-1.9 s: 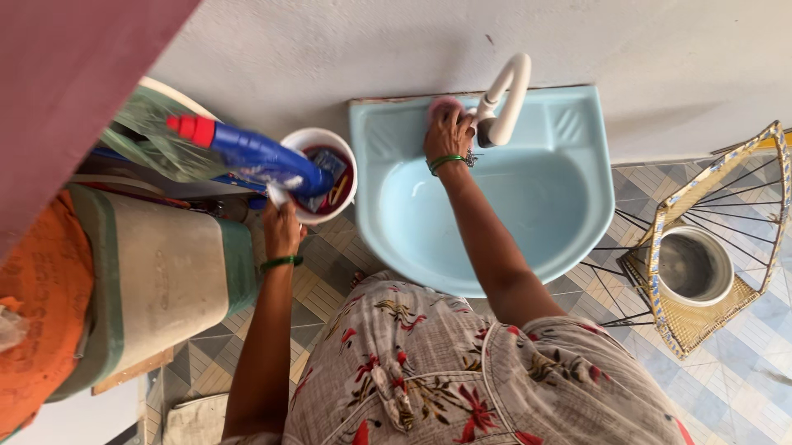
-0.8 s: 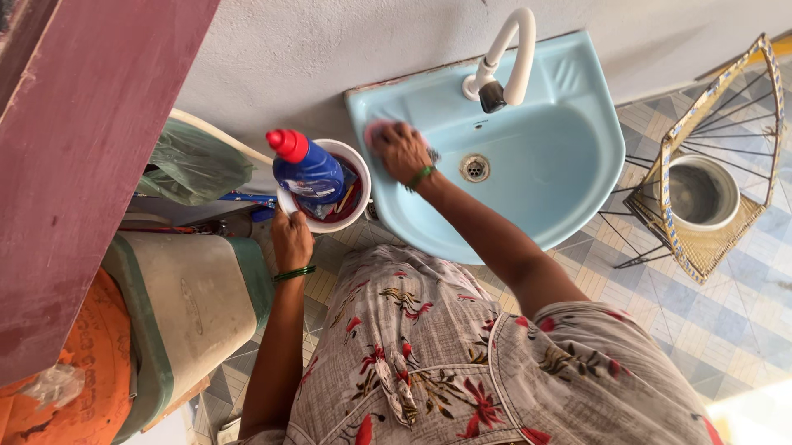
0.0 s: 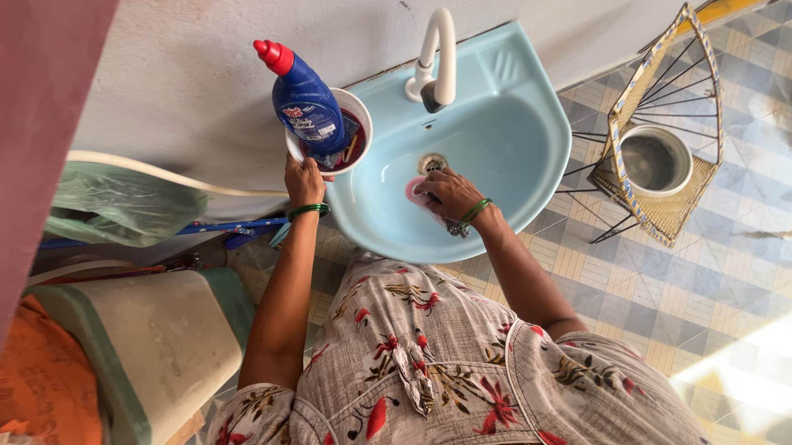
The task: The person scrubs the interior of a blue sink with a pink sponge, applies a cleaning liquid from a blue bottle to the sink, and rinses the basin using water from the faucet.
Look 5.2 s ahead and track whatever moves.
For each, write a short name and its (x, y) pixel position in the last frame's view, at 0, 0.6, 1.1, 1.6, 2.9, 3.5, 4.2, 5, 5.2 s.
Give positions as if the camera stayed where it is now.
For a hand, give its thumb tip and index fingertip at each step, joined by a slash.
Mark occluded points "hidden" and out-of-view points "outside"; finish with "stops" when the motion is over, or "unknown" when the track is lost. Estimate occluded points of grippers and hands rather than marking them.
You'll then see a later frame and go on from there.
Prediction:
pink sponge with steel wool scrubber: (423, 193) (499, 175) (497, 63) (490, 63) (444, 85) (472, 70) (476, 71) (470, 111) (424, 121)
small ring-shaped cap: hidden hidden (300, 214) (329, 213) hidden hidden hidden hidden hidden
left hand: (307, 159)/(306, 146) (295, 145)/(297, 147) (302, 192)/(288, 187) (335, 214)/(332, 194) (347, 206)/(339, 195) stops
right hand: (428, 204)/(421, 194) (500, 186)/(495, 168) (493, 80)/(495, 57) (473, 80)/(477, 65) (441, 102)/(439, 88) (451, 99)/(453, 81) (460, 90)/(462, 75) (465, 128)/(460, 106) (420, 139)/(415, 118)

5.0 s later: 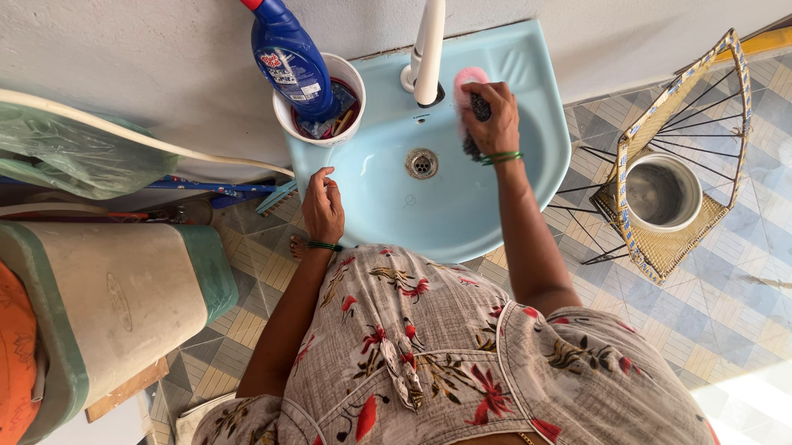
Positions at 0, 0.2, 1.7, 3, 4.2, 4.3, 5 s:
pink sponge with steel wool scrubber: (474, 96) (425, 100) (418, 131) (435, 120) (416, 103) (419, 132) (419, 104)
right hand: (467, 114)/(465, 90) (419, 118)/(416, 95) (411, 99)/(433, 84) (433, 88)/(426, 90) (418, 98)/(436, 78) (422, 96)/(438, 72) (419, 108)/(437, 82)

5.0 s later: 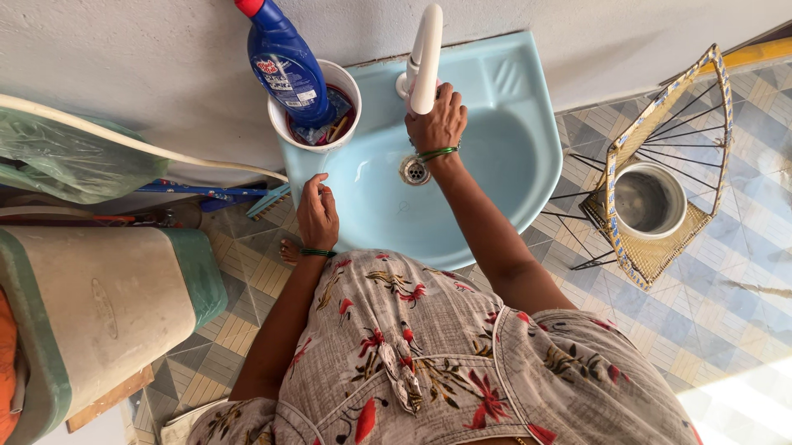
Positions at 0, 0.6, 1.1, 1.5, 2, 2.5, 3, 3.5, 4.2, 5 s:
pink sponge with steel wool scrubber: (416, 109) (421, 133) (431, 128) (414, 143) (425, 132) (430, 127) (413, 143) (410, 109) (447, 117) (412, 125)
right hand: (416, 112)/(434, 88) (420, 94)/(433, 90) (429, 94)/(421, 99) (413, 111)/(435, 94) (425, 97)/(417, 102) (424, 100)/(416, 100) (412, 104)/(430, 93) (413, 119)/(408, 95) (443, 106)/(462, 90) (409, 108)/(432, 93)

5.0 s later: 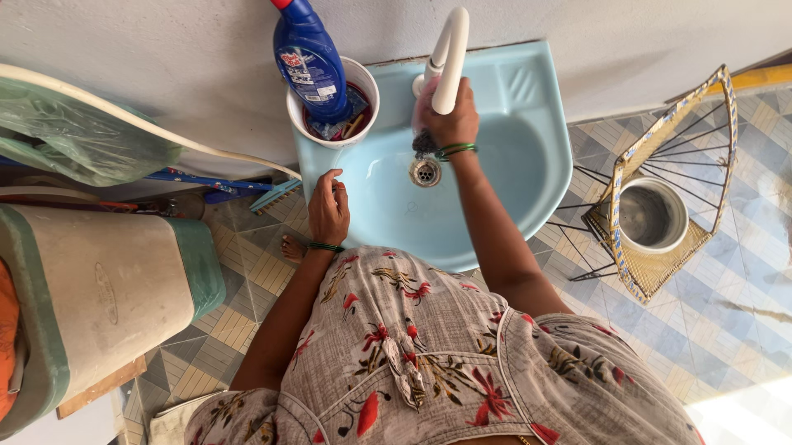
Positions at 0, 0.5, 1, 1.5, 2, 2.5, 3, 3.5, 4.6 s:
pink sponge with steel wool scrubber: (426, 120) (511, 76) (482, 70) (511, 76) (457, 125) (491, 84) (490, 74) (469, 86) (475, 83)
right hand: (423, 103)/(448, 90) (524, 70)/(540, 49) (481, 79)/(489, 62) (502, 91)/(508, 74) (464, 141)/(453, 126) (488, 104)/(492, 83) (482, 85)/(485, 70) (468, 106)/(464, 93) (470, 97)/(472, 87)

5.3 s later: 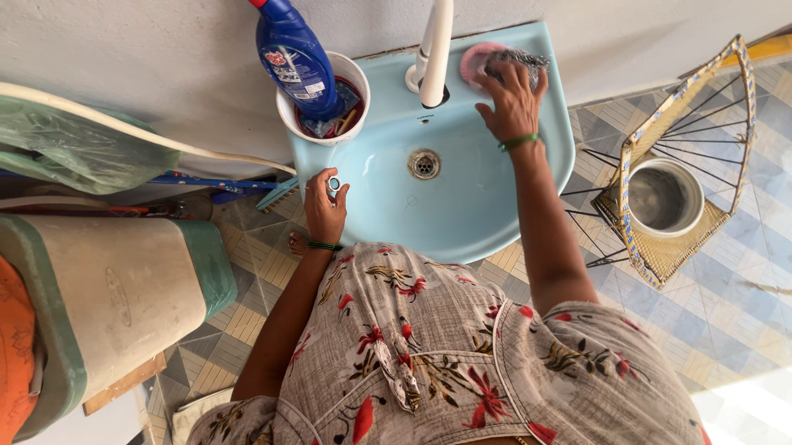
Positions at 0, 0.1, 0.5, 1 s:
small ring-shaped cap: (333, 184) (334, 183) (358, 168) hidden
left hand: (348, 185)/(333, 170) (347, 186)/(334, 170) (367, 171)/(356, 156) (398, 104)/(395, 90)
right hand: (478, 106)/(476, 79) (479, 111)/(478, 94) (504, 176)/(501, 163) (505, 205)/(504, 194)

